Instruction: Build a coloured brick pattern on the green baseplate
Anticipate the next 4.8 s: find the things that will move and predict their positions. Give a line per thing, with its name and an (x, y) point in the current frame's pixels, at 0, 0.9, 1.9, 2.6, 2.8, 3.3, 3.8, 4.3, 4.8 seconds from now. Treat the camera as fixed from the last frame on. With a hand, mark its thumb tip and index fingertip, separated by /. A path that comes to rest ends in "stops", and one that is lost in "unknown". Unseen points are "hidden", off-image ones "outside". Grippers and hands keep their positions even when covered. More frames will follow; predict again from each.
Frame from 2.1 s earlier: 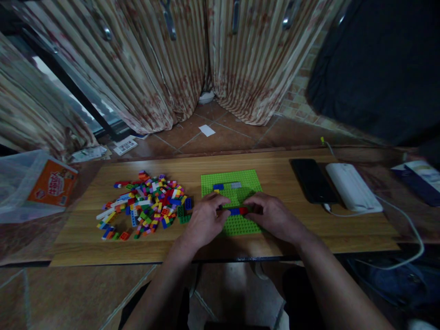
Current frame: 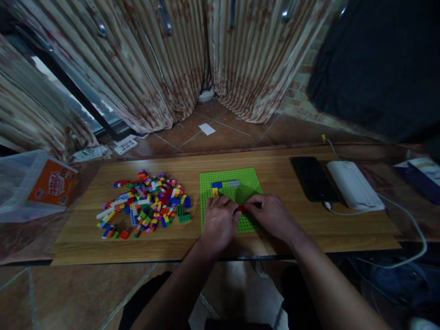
left hand: (238, 213)/(238, 211) (238, 212)/(237, 212) (239, 214)/(237, 214) (197, 191)/(203, 190) (204, 201)/(210, 204) (219, 211)/(218, 210) (213, 210)/(218, 211) (213, 210)/(219, 210) (181, 192)/(185, 194)
right hand: (247, 204)/(243, 210) (247, 206)/(244, 212) (246, 209)/(243, 213) (250, 188)/(251, 192) (248, 187)/(248, 191) (233, 206)/(234, 205) (238, 206)/(236, 205) (237, 206)/(236, 205) (233, 195)/(234, 195)

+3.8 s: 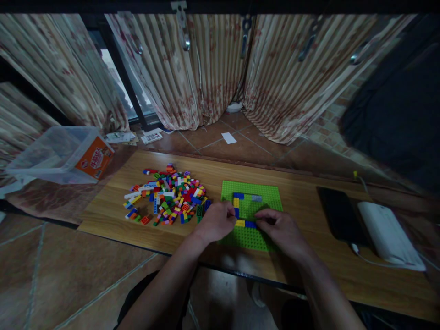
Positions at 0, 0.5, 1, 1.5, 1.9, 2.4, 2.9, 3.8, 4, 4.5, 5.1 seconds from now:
dark green brick: (199, 220) (199, 220) (199, 220) (202, 221) (244, 199) (258, 203) stops
left hand: (232, 218)/(236, 221) (231, 218)/(236, 220) (207, 193)/(210, 195) (186, 185)/(185, 188) (200, 189)/(202, 191) (245, 205)/(251, 195) (248, 206)/(256, 199) (254, 205)/(257, 197) stops
right hand: (258, 221)/(254, 219) (257, 221)/(254, 219) (256, 209)/(256, 210) (204, 225)/(200, 222) (246, 203)/(246, 199) (258, 206)/(262, 206) (274, 201)/(269, 203) (264, 201)/(260, 204) stops

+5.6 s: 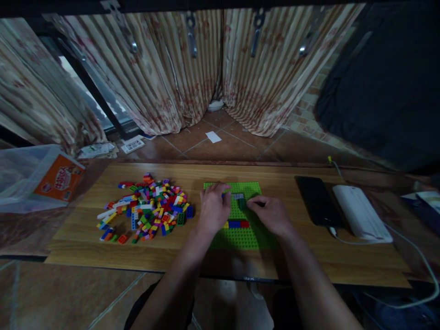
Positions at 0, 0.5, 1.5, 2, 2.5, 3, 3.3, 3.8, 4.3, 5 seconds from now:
blue brick: (177, 209) (177, 209) (177, 209) (177, 209) (176, 209) (203, 200) (214, 197) (225, 198) (248, 206) (243, 213)
left hand: (228, 194)/(233, 189) (227, 200)/(231, 199) (235, 202)/(238, 207) (171, 191)/(178, 187) (173, 213)/(182, 210) (204, 203)/(207, 199) (214, 200)/(215, 193) (224, 202)/(227, 192) (229, 203)/(232, 198) (237, 212)/(243, 210)
right hand: (249, 202)/(245, 205) (247, 205)/(245, 207) (248, 202)/(250, 204) (251, 187)/(252, 189) (273, 181)/(278, 183) (229, 202)/(227, 196) (233, 205)/(233, 190) (242, 204)/(241, 188) (246, 215)/(244, 203) (245, 220)/(243, 208)

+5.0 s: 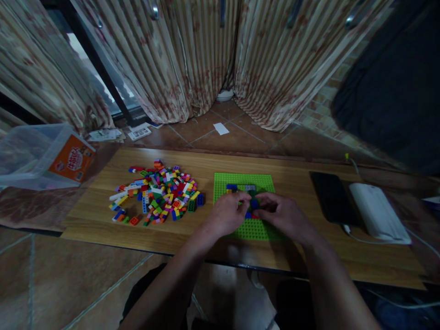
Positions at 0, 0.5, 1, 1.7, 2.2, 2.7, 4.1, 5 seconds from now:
left hand: (248, 203)/(254, 202) (252, 205)/(257, 202) (246, 205)/(253, 200) (251, 217)/(257, 208) (254, 219)/(259, 210) (250, 216)/(260, 209) (249, 213)/(256, 209) (216, 196)/(220, 184)
right hand: (256, 211)/(253, 200) (261, 202)/(257, 206) (260, 201)/(257, 206) (261, 201)/(256, 206) (261, 201)/(256, 206) (263, 204)/(259, 208) (270, 198)/(266, 203) (272, 196)/(274, 198)

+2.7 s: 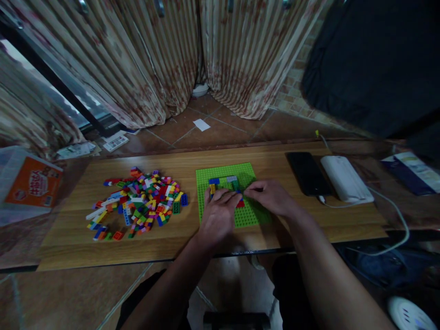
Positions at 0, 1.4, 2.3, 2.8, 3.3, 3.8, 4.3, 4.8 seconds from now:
left hand: (234, 207)/(243, 198) (232, 204)/(239, 199) (199, 194)/(202, 182) (208, 211)/(212, 218) (207, 212)/(215, 216) (207, 211)/(214, 215) (202, 192)/(209, 187) (206, 195)/(208, 175)
right hand: (245, 193)/(243, 197) (250, 186)/(248, 192) (252, 183)/(255, 185) (217, 206)/(216, 210) (217, 207)/(217, 210) (217, 207)/(217, 211) (243, 175)/(241, 176) (240, 184)/(233, 180)

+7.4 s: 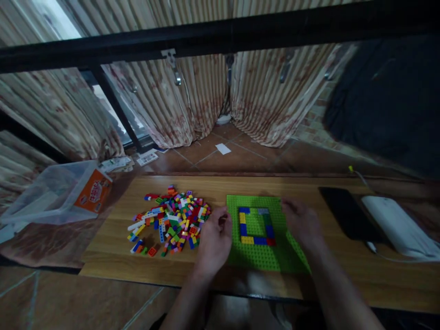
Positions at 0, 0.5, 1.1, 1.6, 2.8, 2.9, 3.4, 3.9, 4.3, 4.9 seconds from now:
blue brick: (215, 225) (215, 225) (215, 225) (215, 225) (264, 202) (265, 202) (269, 203) (250, 214) (221, 228) (196, 233)
left hand: (230, 218)/(233, 212) (239, 223)/(243, 214) (196, 201)/(196, 196) (178, 205)/(181, 193) (228, 215)/(233, 212) (229, 216)/(236, 214) (231, 220)/(237, 217) (208, 206)/(212, 200) (156, 204)/(156, 195) (152, 203)/(152, 197)
right hand: (284, 205)/(279, 201) (272, 212)/(264, 205) (285, 202)/(280, 199) (223, 232)/(215, 223) (266, 204)/(263, 198) (268, 203)/(265, 199) (270, 201)/(269, 201) (247, 217)/(244, 210) (219, 233)/(216, 226) (194, 236)/(195, 229)

